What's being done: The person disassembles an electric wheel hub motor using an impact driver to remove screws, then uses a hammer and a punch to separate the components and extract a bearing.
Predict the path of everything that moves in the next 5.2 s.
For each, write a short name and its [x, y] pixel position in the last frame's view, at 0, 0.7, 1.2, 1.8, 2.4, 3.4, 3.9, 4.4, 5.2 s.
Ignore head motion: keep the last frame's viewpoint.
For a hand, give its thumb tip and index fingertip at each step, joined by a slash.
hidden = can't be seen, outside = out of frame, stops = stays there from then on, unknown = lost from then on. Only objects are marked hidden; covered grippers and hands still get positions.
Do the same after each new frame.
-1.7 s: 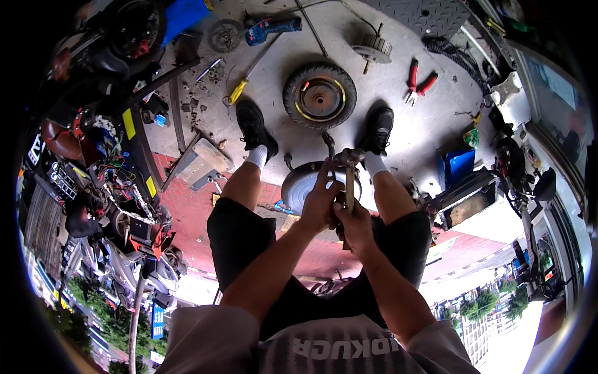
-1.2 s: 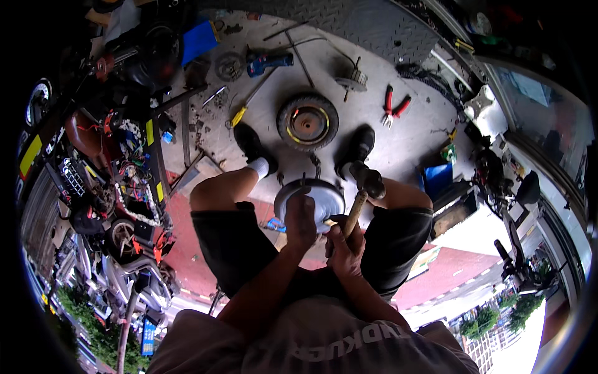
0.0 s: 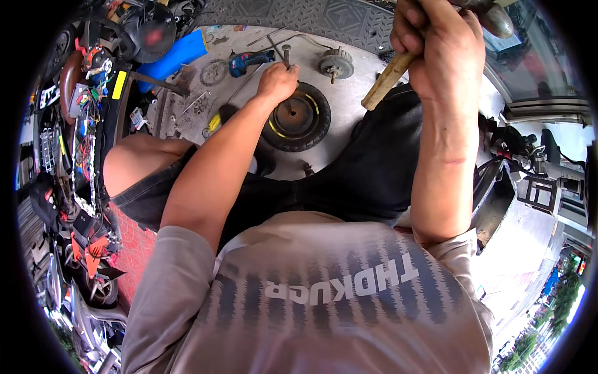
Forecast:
ball-peen hammer with wooden handle: [411, 54] [402, 56] [361, 14] [380, 32] [347, 11] [355, 20] [323, 104] [311, 191] [351, 82]
long steel punch: [287, 64] [302, 72] [305, 72] [308, 69] [288, 55] [300, 139] [302, 146] [303, 141] [284, 82]
left hand: [297, 65]/[290, 80] [312, 64]/[305, 80] [316, 59]/[308, 75] [316, 61]/[308, 76] [300, 49]/[293, 70] [310, 131]/[306, 133] [312, 138]/[309, 138] [311, 134]/[307, 135] [292, 68]/[291, 93]
right hand: outside outside outside/[322, 0] outside [336, 11]/[355, 28] [344, 21]/[360, 34] [320, 121]/[315, 85] [326, 206]/[292, 173] [336, 94]/[342, 78]

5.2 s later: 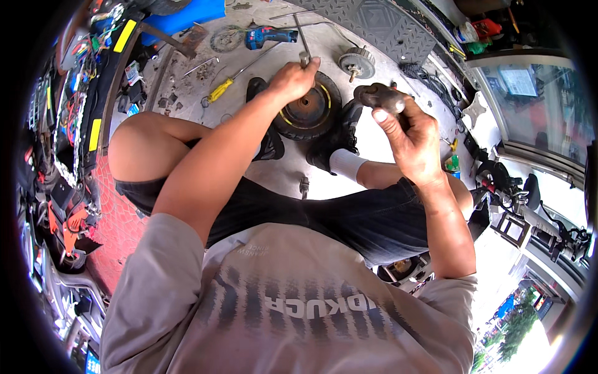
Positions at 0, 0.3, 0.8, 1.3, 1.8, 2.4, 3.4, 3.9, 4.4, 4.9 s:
ball-peen hammer with wooden handle: [391, 105] [402, 83] outside outside [385, 4] [402, 83] [361, 160] [405, 86] outside [389, 51]
long steel punch: [305, 70] [315, 65] [321, 63] [320, 65] [326, 82] [314, 142] [311, 117] [310, 63] [321, 61] [312, 47]
left hand: [318, 60]/[308, 83] [333, 48]/[323, 71] [332, 51]/[323, 71] [328, 57]/[318, 69] [337, 77]/[323, 90] [320, 152]/[313, 150] [322, 147]/[314, 141] [330, 61]/[326, 68] [335, 66]/[331, 74] [335, 45]/[328, 53]
right hand: [375, 113]/[381, 95] [397, 92]/[393, 84] outside/[375, 11] outside [382, 7]/[385, 25] [399, 87]/[393, 94] [349, 184]/[345, 144] [388, 102]/[398, 77] outside [386, 55]/[392, 63]

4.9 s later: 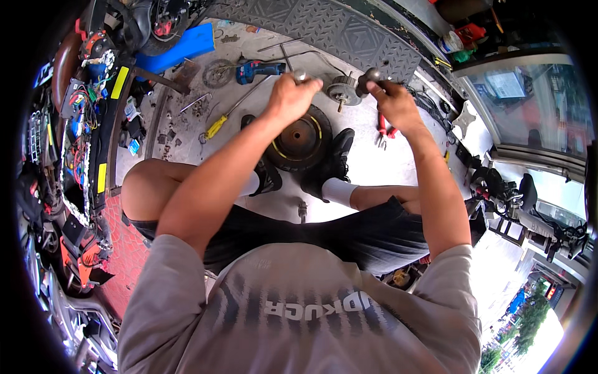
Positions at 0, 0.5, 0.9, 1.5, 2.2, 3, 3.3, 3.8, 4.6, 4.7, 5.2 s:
ball-peen hammer with wooden handle: [373, 84] [384, 151] [397, 153] stops
long steel punch: [300, 82] [297, 85] [324, 97] [396, 93] [367, 94] stops
small hub wheel with black tire: [298, 137] [298, 137] [298, 137] [297, 134] [300, 139] [334, 124] [336, 126] [329, 128] stops
round metal bearing: hidden hidden hidden hidden hidden hidden hidden hidden [273, 121] [274, 113] [294, 83]
left hand: [321, 83]/[315, 91] [315, 85]/[300, 105] [351, 104]/[341, 97] [272, 117]/[255, 117] [282, 128]/[270, 133] [302, 133]/[306, 135] [323, 126]/[325, 129] [325, 117]/[325, 127] [271, 119]/[278, 115] [268, 112]/[278, 104] [274, 86]/[313, 74]
right hand: [371, 87]/[378, 92] [378, 138]/[380, 131] [315, 132]/[313, 117] [397, 97]/[401, 97] [348, 122]/[349, 105] [348, 112]/[366, 105] [351, 116]/[370, 109] [342, 125]/[363, 112] [338, 112]/[360, 105] [339, 114]/[361, 106] [336, 117]/[359, 108]

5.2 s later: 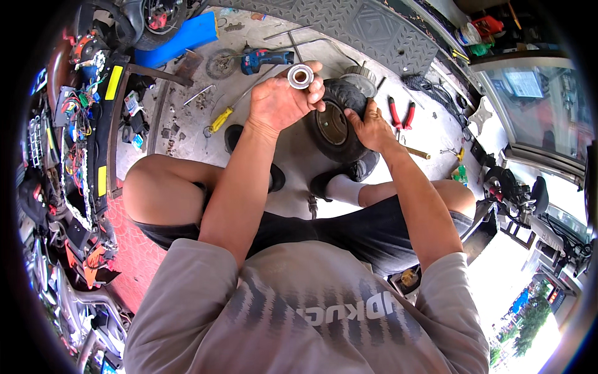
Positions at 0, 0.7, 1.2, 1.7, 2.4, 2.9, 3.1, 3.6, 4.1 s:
small hub wheel with black tire: [338, 122] [336, 126] [337, 126] [336, 126] [336, 127] [336, 127] [336, 126] [336, 128] [338, 135]
round metal bearing: [300, 77] [302, 73] [303, 76] [302, 76] [302, 72] [302, 72] [303, 71] [303, 72] [357, 64]
left hand: [277, 81]/[321, 66] [272, 76]/[326, 65] [273, 80]/[328, 65] [273, 79]/[328, 66] [272, 76]/[329, 62] [272, 77]/[329, 62] [271, 77]/[329, 61] [271, 78]/[330, 62] [362, 83]/[362, 46]

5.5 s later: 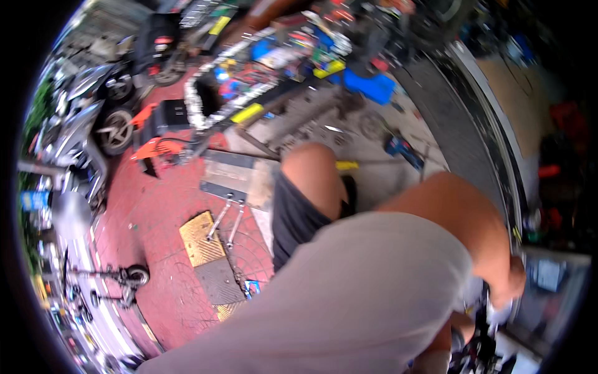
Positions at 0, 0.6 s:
left hand: [497, 303]/[503, 291] [421, 161]/[442, 186]
right hand: [436, 224]/[439, 219] [386, 166]/[380, 166]

